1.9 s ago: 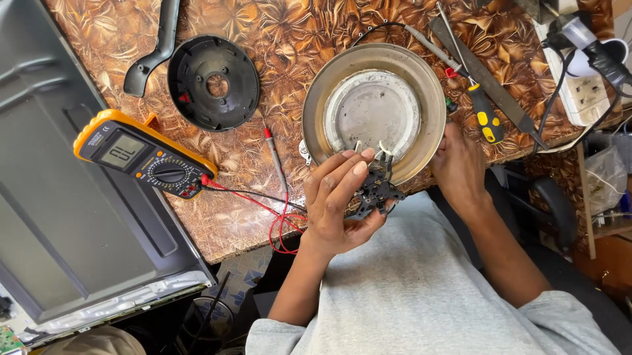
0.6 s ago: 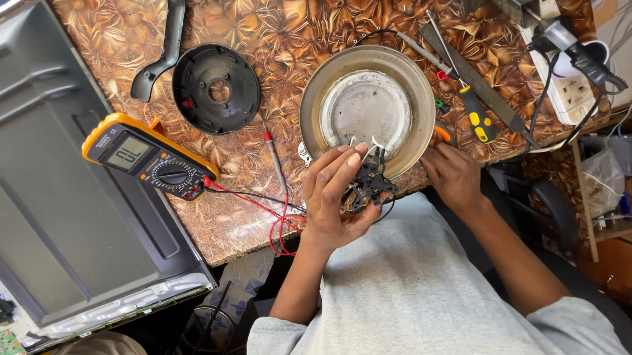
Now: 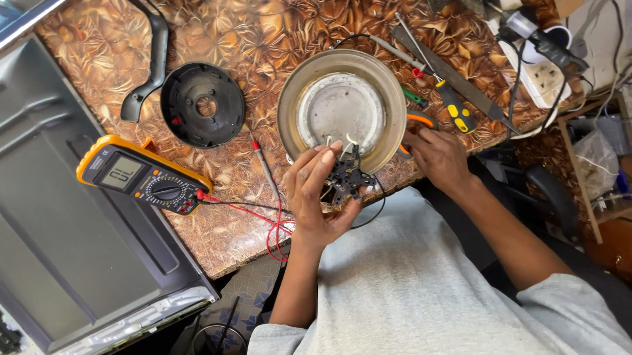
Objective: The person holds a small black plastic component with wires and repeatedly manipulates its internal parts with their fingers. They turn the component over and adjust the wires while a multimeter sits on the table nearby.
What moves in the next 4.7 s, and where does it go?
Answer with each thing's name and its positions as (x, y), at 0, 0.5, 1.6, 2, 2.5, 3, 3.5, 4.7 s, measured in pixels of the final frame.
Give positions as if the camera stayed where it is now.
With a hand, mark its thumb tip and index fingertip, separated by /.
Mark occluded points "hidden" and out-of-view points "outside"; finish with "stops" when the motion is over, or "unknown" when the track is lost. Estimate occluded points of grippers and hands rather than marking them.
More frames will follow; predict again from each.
orange-handled cutting pliers: (411, 128) (407, 128) (406, 157) (402, 170) (404, 150) (410, 147) stops
small thin metal strip: hidden hidden hidden hidden hidden hidden (347, 171) (346, 157)
left hand: (367, 186)/(331, 154) (366, 185)/(333, 155) (367, 186)/(331, 157) (367, 186)/(331, 157) (368, 186)/(331, 157) (370, 200)/(332, 188) (363, 192)/(338, 179) (355, 189)/(340, 177)
right hand: (415, 139)/(410, 145) (411, 154)/(401, 153) (406, 188)/(406, 175) (408, 186)/(405, 185) (408, 154)/(409, 153) (443, 142)/(429, 128) (371, 164)/(352, 158) (368, 160)/(353, 156)

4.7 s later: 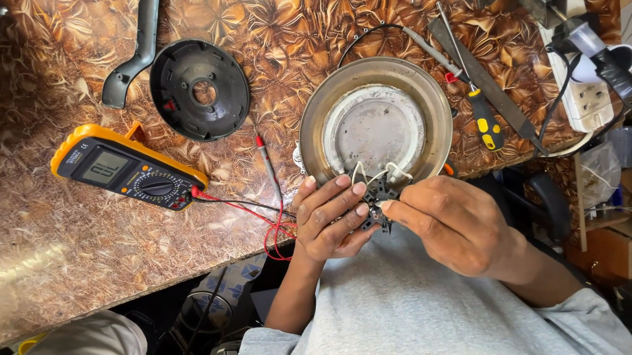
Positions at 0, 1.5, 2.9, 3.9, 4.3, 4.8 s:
black plastic kettle connector with wires: (378, 205) (383, 206) (387, 209) (387, 214) (390, 217) (395, 219)
round steel kettle body: (375, 128) (380, 129) (380, 129) (390, 128) (392, 134) (392, 134)
small thin metal strip: (379, 204) (384, 204) (381, 201) (387, 210) (391, 212) (397, 211)
left hand: (377, 224)/(363, 212) (377, 222)/(360, 210) (378, 232)/(355, 207) (376, 236)/(364, 211) (390, 242)/(374, 216) (393, 242)/(376, 223)
right hand: (407, 215)/(388, 204) (415, 210)/(399, 200) (413, 211)/(395, 203) (415, 225)/(392, 212) (418, 209)/(401, 203) (424, 210)/(412, 205)

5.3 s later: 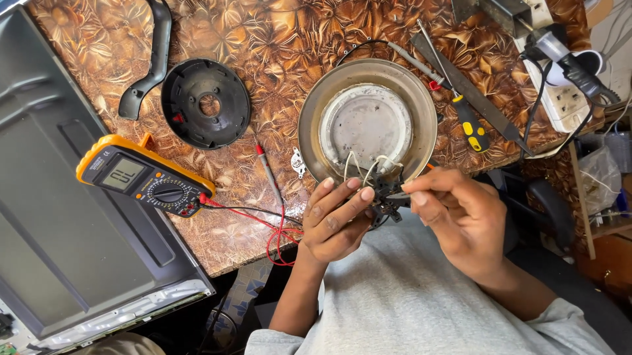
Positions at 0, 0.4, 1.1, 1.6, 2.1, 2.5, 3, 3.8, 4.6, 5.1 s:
left hand: (374, 209)/(373, 220) (375, 206)/(376, 220) (392, 225)/(375, 207) (389, 226)/(367, 199) (388, 219)/(370, 199) (389, 221)/(372, 202) (385, 220)/(367, 203) (384, 219)/(365, 204) (387, 226)/(350, 197) (384, 228)/(349, 201)
right hand: (420, 193)/(409, 185) (414, 183)/(399, 184) (410, 183)/(396, 189) (409, 205)/(395, 202) (405, 205)/(392, 211) (408, 201)/(391, 211) (416, 201)/(396, 210) (408, 203)/(387, 217) (409, 207)/(392, 215) (411, 205)/(394, 220)

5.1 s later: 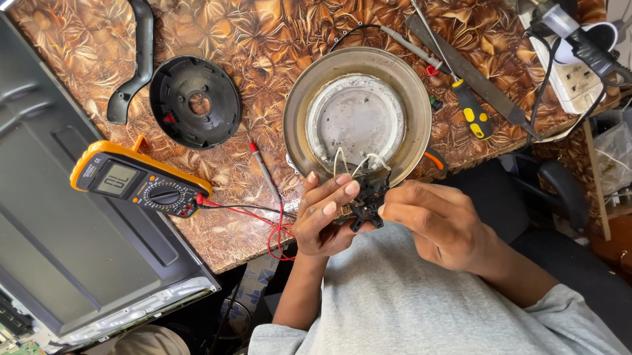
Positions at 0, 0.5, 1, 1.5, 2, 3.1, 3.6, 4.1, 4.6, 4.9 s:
left hand: (376, 229)/(335, 205) (359, 226)/(324, 207) (352, 225)/(322, 206) (351, 224)/(324, 204) (352, 225)/(326, 203) (351, 222)/(357, 207) (352, 221)/(359, 207) (349, 223)/(357, 207) (346, 217)/(353, 210) (345, 215)/(358, 212)
right hand: (397, 210)/(381, 224) (408, 210)/(387, 218) (398, 212)/(378, 216) (394, 211)/(375, 214) (392, 205)/(388, 200) (389, 198)/(374, 189) (391, 200)/(392, 194) (395, 206)/(374, 202) (390, 198)/(376, 199) (387, 202)/(376, 199)

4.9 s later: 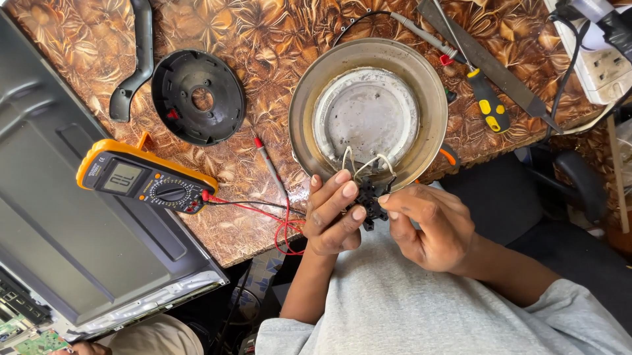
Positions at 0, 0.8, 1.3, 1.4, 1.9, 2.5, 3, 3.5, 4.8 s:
left hand: (351, 217)/(366, 213) (348, 216)/(365, 212) (346, 216)/(365, 209) (346, 215)/(365, 210) (346, 213)/(365, 210) (347, 213)/(365, 209) (352, 223)/(362, 204) (353, 227)/(361, 197) (344, 229)/(344, 197)
right hand: (396, 205)/(385, 201) (394, 205)/(385, 201) (394, 205)/(384, 204) (393, 203)/(384, 204) (394, 203)/(383, 202) (395, 203)/(383, 204) (398, 204)/(383, 198) (396, 194)/(383, 198) (424, 203)/(414, 194)

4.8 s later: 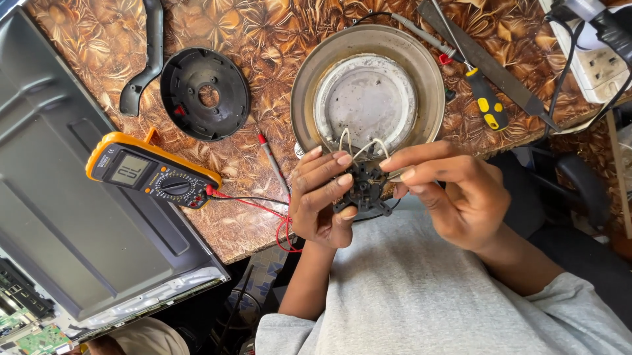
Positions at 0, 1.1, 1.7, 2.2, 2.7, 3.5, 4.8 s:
black plastic kettle connector with wires: (365, 185) (361, 166) (355, 162) (356, 162) (354, 162) (371, 178) (397, 208)
small thin metal strip: (396, 177) hidden hidden hidden hidden (393, 203) hidden
left hand: (346, 211)/(346, 182) (329, 167)/(344, 165) (322, 169)/(338, 166) (355, 174)/(341, 161) (357, 177)/(339, 163) (371, 198)/(354, 183) (391, 226)/(392, 236)
right hand: (423, 185)/(413, 177) (420, 146)/(419, 142) (415, 147)/(413, 145) (416, 148)/(414, 143) (416, 147)/(417, 145) (423, 215)/(413, 206) (427, 209)/(426, 205)

